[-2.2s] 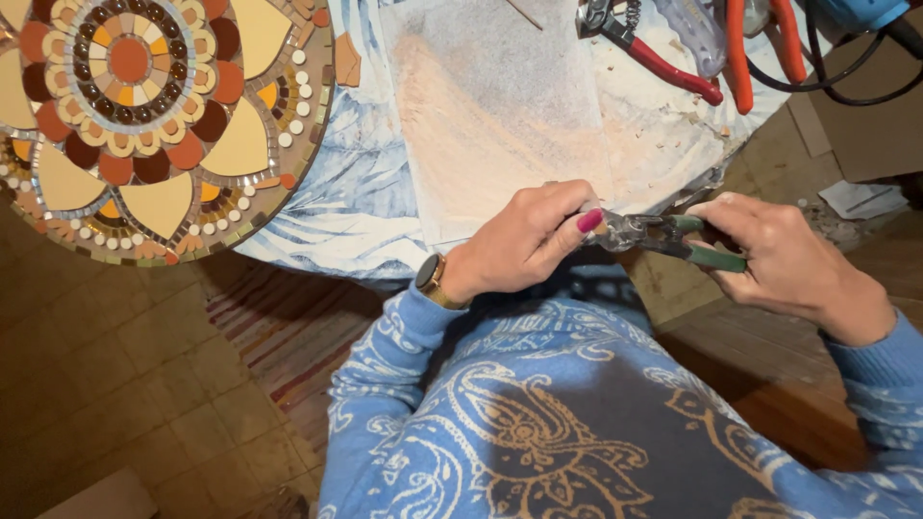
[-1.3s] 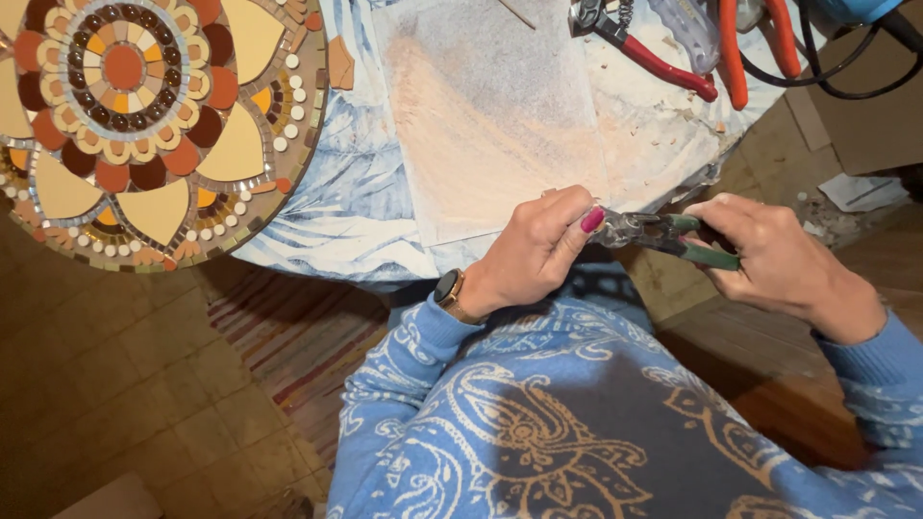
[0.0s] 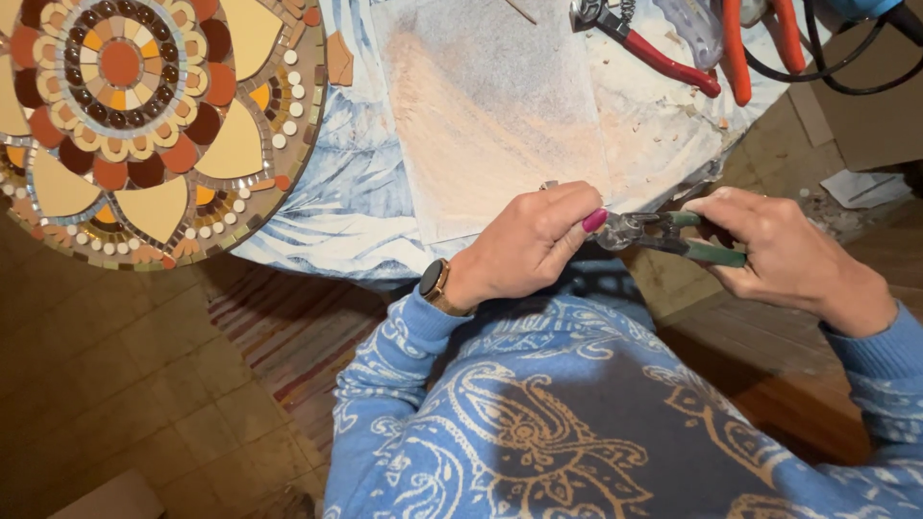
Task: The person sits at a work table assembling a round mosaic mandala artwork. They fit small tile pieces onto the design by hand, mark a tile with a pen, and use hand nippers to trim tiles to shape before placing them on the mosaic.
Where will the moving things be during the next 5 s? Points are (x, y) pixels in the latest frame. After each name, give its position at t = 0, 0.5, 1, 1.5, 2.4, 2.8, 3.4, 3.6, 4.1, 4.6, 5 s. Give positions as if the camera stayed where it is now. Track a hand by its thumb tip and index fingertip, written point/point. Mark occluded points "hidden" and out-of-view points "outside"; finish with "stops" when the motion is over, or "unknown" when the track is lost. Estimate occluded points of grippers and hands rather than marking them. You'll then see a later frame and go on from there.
green-handled tile nippers: (665, 234) (665, 233) (686, 186) outside stops
small orange-tan tile piece: (603, 216) (602, 216) (589, 216) (583, 219) (550, 185) (554, 186) (573, 172) (600, 155) hidden hidden hidden
left hand: (593, 225)/(589, 223) (595, 219)/(586, 222) (580, 246)/(578, 233) (574, 245)/(574, 237) (542, 217)/(520, 184) (543, 212)/(520, 183) (552, 218)/(527, 177) (562, 251)/(536, 188) (565, 268)/(536, 194) stops
right hand: (695, 253)/(687, 219) (696, 255)/(680, 217) (681, 233)/(679, 193) (750, 59)/outside (560, 179)/(572, 194) (567, 179)/(583, 188) (576, 167)/(589, 174) (607, 151)/(610, 147) (506, 98)/(511, 94) (473, 78)/(481, 73) (500, 91)/(503, 81)

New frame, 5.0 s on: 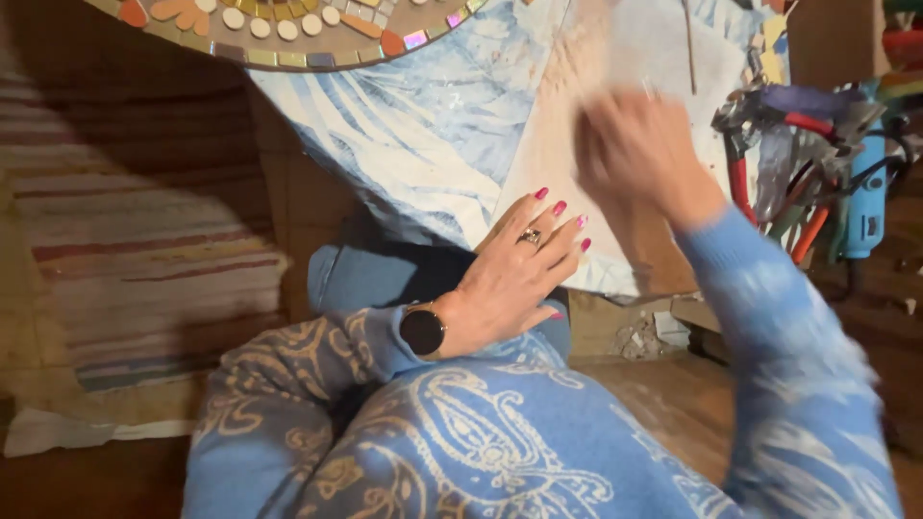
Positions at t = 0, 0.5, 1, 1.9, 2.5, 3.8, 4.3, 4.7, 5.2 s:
left hand: (546, 319)/(573, 242) (545, 320)/(571, 244) (555, 326)/(575, 247) (574, 311)/(595, 247) (550, 316)/(578, 247) (630, 285)/(630, 256) (565, 301)/(591, 234) (555, 303)/(587, 238) (555, 307)/(585, 237)
right hand: (591, 129)/(599, 124) (603, 168)/(614, 171) (693, 298)/(692, 291) (643, 262)/(653, 266) (638, 237)/(636, 225) (649, 251)/(647, 266) (631, 234)/(629, 226) (611, 158)/(613, 157) (598, 100)/(603, 106)

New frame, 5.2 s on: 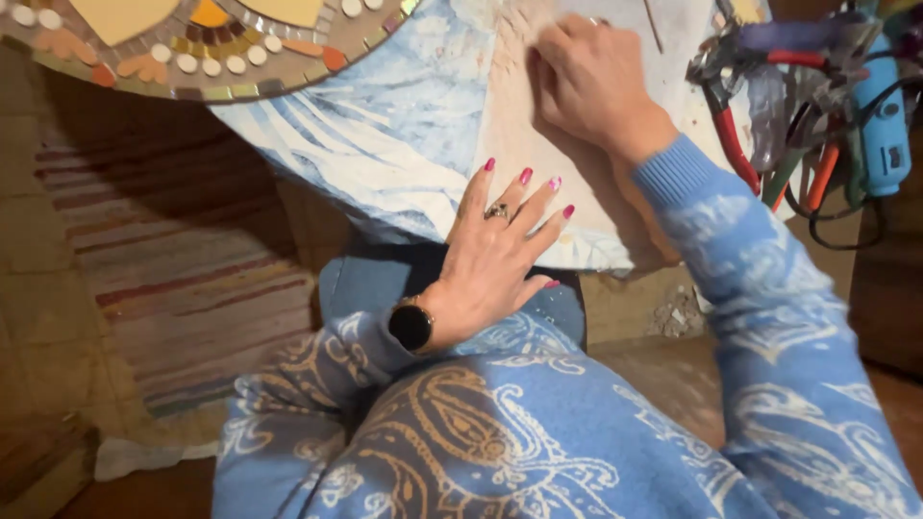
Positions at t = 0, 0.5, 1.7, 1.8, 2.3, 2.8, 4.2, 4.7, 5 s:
left hand: (543, 282)/(559, 208) (543, 287)/(560, 210) (596, 238)/(609, 198) (594, 241)/(606, 200) (554, 278)/(562, 209) (547, 284)/(564, 210) (584, 227)/(588, 205) (566, 274)/(570, 204) (560, 285)/(570, 216)
right hand: (549, 69)/(555, 73) (540, 51)/(553, 52) (614, 224)/(607, 223) (614, 225)/(608, 225) (578, 175)/(583, 175) (613, 189)/(619, 190) (609, 213)/(610, 214) (643, 220)/(627, 210) (533, 33)/(532, 32)

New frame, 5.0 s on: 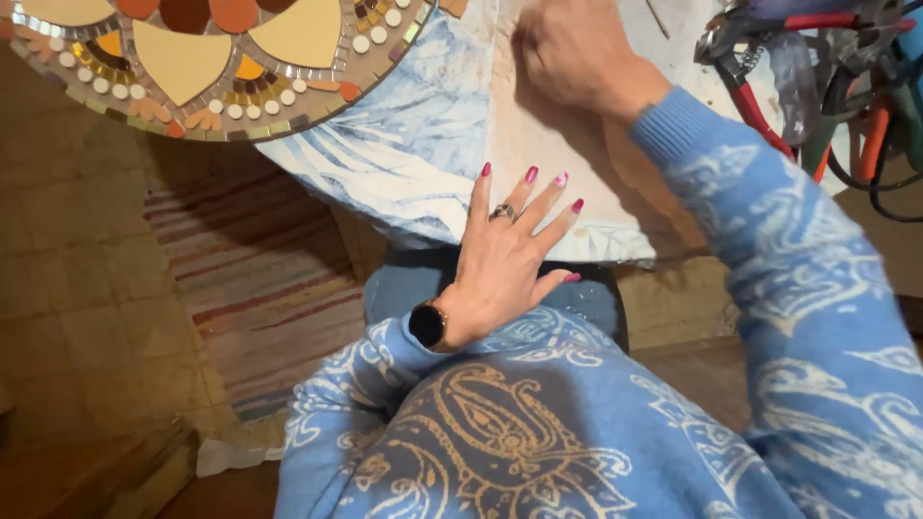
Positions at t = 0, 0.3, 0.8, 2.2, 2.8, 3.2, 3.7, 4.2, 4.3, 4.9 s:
left hand: (570, 278)/(573, 210) (565, 277)/(569, 205) (557, 279)/(568, 206) (564, 229)/(553, 174) (564, 218)/(568, 189) (567, 212)/(564, 184) (553, 247)/(549, 190) (553, 258)/(551, 194) (552, 262)/(548, 195) (559, 271)/(552, 196)
right hand: (524, 42)/(524, 41) (608, 189)/(608, 169) (530, 41)/(540, 46) (601, 197)/(609, 192) (591, 201)/(586, 202) (589, 198)/(575, 208) (632, 190)/(648, 190) (563, 126)/(573, 131) (613, 180)/(621, 182) (603, 167)/(612, 162)

